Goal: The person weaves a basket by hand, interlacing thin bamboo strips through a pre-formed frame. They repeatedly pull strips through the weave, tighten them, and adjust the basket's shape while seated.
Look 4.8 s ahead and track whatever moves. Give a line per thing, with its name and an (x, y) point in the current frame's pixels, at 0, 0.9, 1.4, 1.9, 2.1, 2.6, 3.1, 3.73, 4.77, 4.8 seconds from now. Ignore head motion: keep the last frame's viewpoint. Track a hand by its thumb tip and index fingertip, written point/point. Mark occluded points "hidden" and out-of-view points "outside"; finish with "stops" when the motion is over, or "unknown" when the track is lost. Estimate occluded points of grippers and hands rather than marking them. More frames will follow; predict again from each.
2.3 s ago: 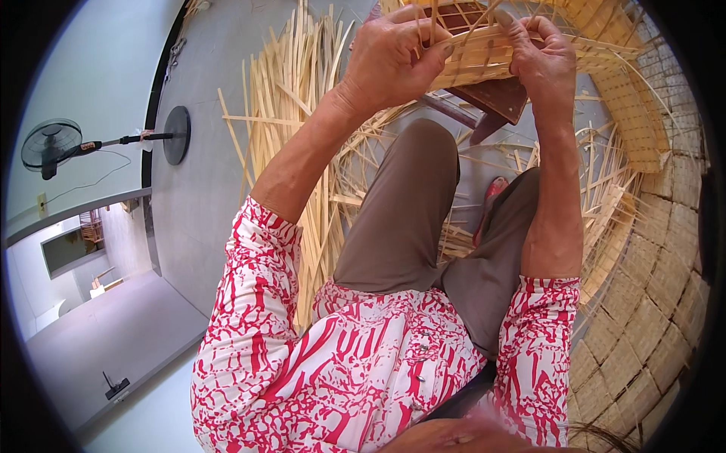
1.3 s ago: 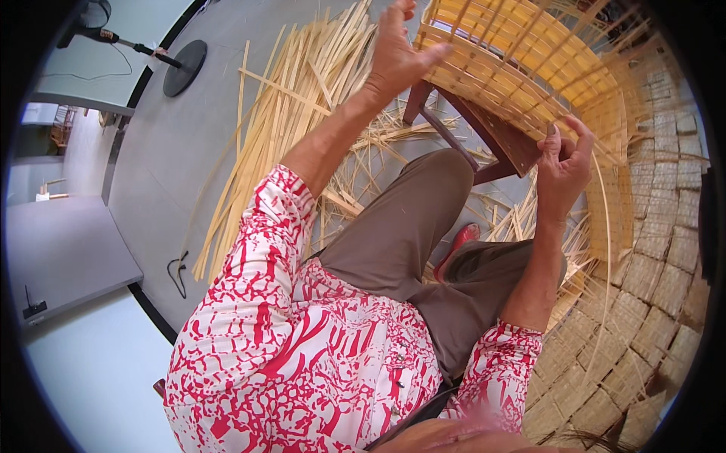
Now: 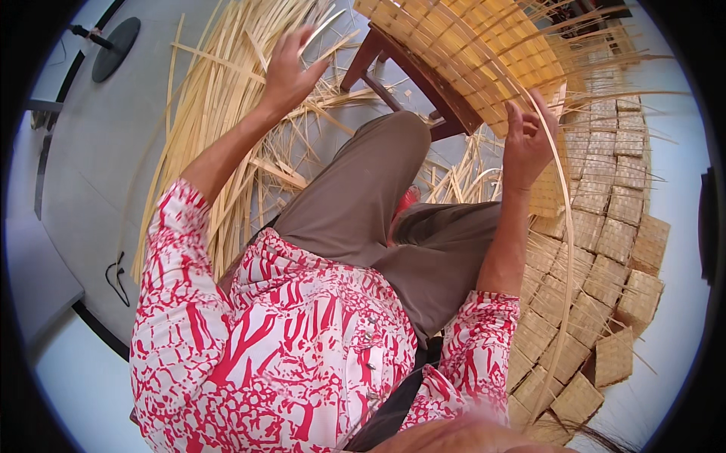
woven bamboo basket in progress: (476, 54) (472, 36) stops
bundle of bamboo strips: hidden hidden hidden hidden hidden hidden (201, 171) (186, 170) (171, 179) (170, 179)
left hand: (327, 59)/(314, 27) (230, 173)/(224, 163) (227, 174)/(221, 166) (227, 174)/(228, 175) (222, 173)/(222, 174) (218, 177)/(212, 178) (203, 177)/(203, 178) (188, 178)/(187, 173) (177, 182)/(171, 185) (175, 180)/(170, 183)
right hand: (511, 103)/(523, 97) (558, 97)/(555, 94) (549, 127)/(546, 118) (479, 166)/(476, 160) (475, 169)/(472, 163) (478, 171)/(478, 165) (474, 167)/(472, 162) (475, 173)/(475, 169) (467, 172)/(467, 168) (466, 174)/(466, 169)

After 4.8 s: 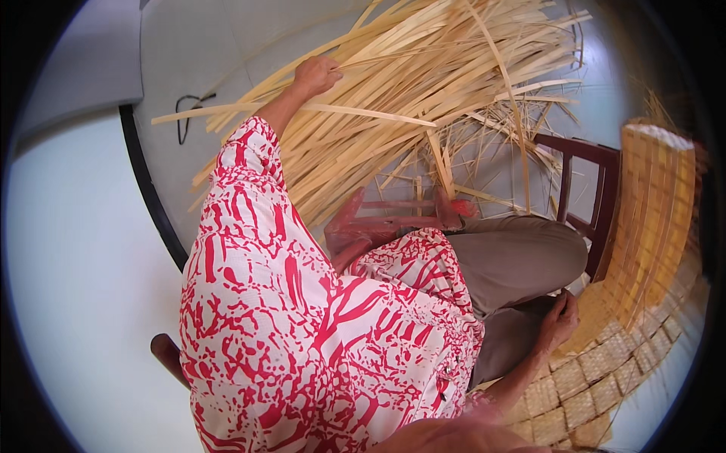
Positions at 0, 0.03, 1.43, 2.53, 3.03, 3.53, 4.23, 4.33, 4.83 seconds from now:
bundle of bamboo strips: (338, 68) (337, 67) (411, 43) (546, 175) (578, 223) (515, 251) (512, 240) (517, 246) (510, 253)
left hand: (341, 75)/(333, 72) (341, 72)/(333, 69) (381, 76)/(376, 72) (544, 323)/(566, 314) (574, 336)/(595, 325) (451, 209)/(480, 200) (426, 176)/(456, 167) (419, 180)/(442, 169) (400, 180)/(408, 163)
right hand: (564, 295)/(565, 291) (564, 296)/(564, 291) (556, 285)/(556, 286) (602, 341)/(617, 354) (600, 390)/(613, 393) (517, 269)/(532, 270) (530, 328)/(538, 329) (526, 343)/(529, 340) (483, 315)/(489, 321)

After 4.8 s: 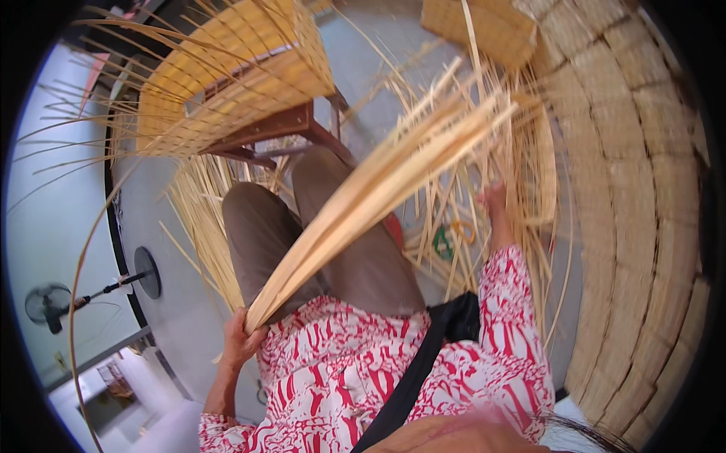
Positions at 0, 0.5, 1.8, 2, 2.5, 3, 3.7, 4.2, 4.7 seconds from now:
bundle of bamboo strips: (357, 204) (358, 219) (342, 238) (336, 238) (330, 253) stops
long bamboo strip: hidden hidden hidden (522, 17) (472, 75) (440, 134) (491, 147) (525, 41) (397, 1)
left hand: (264, 328)/(252, 323) (266, 332)/(247, 325) (300, 294)/(283, 264) (294, 292)/(285, 258) (287, 294)/(264, 235) (374, 36)/(400, 43) (485, 204)/(507, 216) (508, 147)/(540, 165) (236, 198)/(265, 204)
right hand: (484, 184)/(495, 173) (480, 181)/(481, 181) unknown

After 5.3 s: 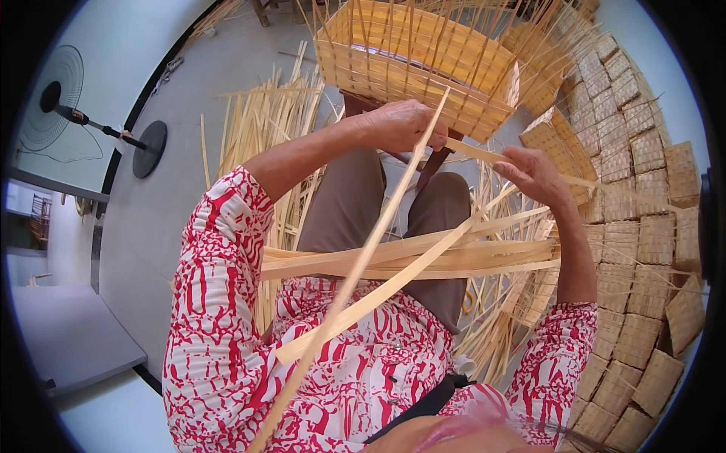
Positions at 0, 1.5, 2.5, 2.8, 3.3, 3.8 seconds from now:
woven bamboo basket in progress: (417, 66) (417, 66) (399, 61) (400, 59) (434, 70) (455, 93)
long bamboo strip: (493, 157) (557, 192) (559, 136) (552, 150) (592, 202) hidden
left hand: (444, 141)/(437, 144) (509, 91)/(515, 61) (484, 105)/(507, 107) (482, 112)/(498, 112) outside (394, 51)/(390, 54)
right hand: (500, 166)/(506, 168) (486, 137)/(488, 133) (577, 167)/(570, 159) (524, 114)/(518, 109) (508, 112)/(508, 116) (508, 121)/(503, 119)

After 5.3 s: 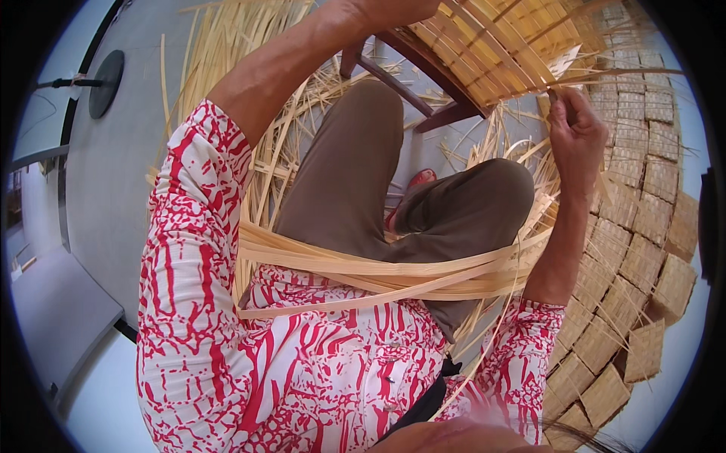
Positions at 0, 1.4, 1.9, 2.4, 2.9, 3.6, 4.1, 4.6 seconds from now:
woven bamboo basket in progress: (505, 40) (519, 81) (507, 111) (509, 31) outside outside outside outside
long bamboo strip: hidden hidden hidden (631, 131) (599, 65) (598, 144) (596, 157) (607, 168)
left hand: outside (518, 104)/(524, 102) (512, 140)/(533, 128) (493, 79)/(505, 59) (459, 23)/(453, 15) (481, 20)/(475, 9) stops
right hand: (555, 100)/(555, 96) (534, 112)/(547, 107) (525, 137)/(546, 134) (512, 74)/(536, 81) (539, 63)/(530, 47) (558, 15)/outside (590, 20)/(578, 4) (620, 62)/(610, 56)

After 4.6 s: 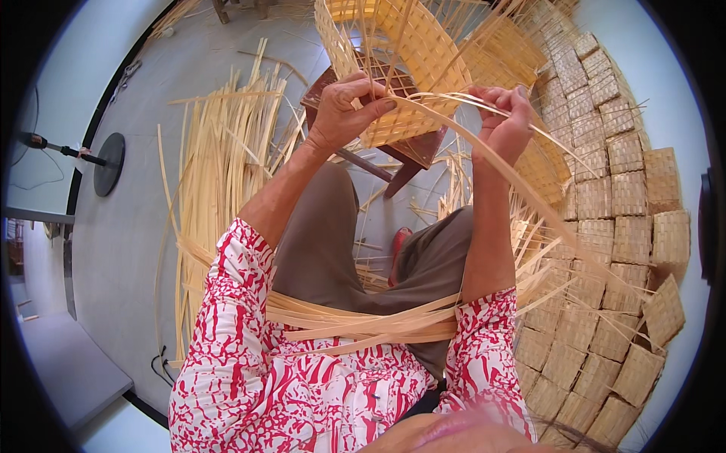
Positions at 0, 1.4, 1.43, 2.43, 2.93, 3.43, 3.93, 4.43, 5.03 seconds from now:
woven bamboo basket in progress: (394, 66) (389, 96) (381, 93) (379, 81) (379, 96) (383, 110) (386, 150) (390, 148) (395, 62)
long bamboo strip: (522, 183) (521, 115) (526, 116) hidden hidden hidden hidden hidden (496, 108)
left hand: (391, 106)/(388, 98) (344, 86)/(341, 87) (336, 82)/(333, 84) (347, 103)/(321, 71) (394, 120)/(394, 105) (385, 126)/(384, 127) (378, 149)/(394, 157) (379, 153)/(390, 139) (372, 108)/(372, 93)
right hand: (512, 89)/(502, 90) (467, 106)/(481, 80) (461, 105)/(473, 81) (438, 127)/(430, 122) (411, 125)/(411, 118) (413, 127)/(427, 124) (405, 142)/(437, 138) (404, 146)/(441, 137) (390, 102)/(409, 98)

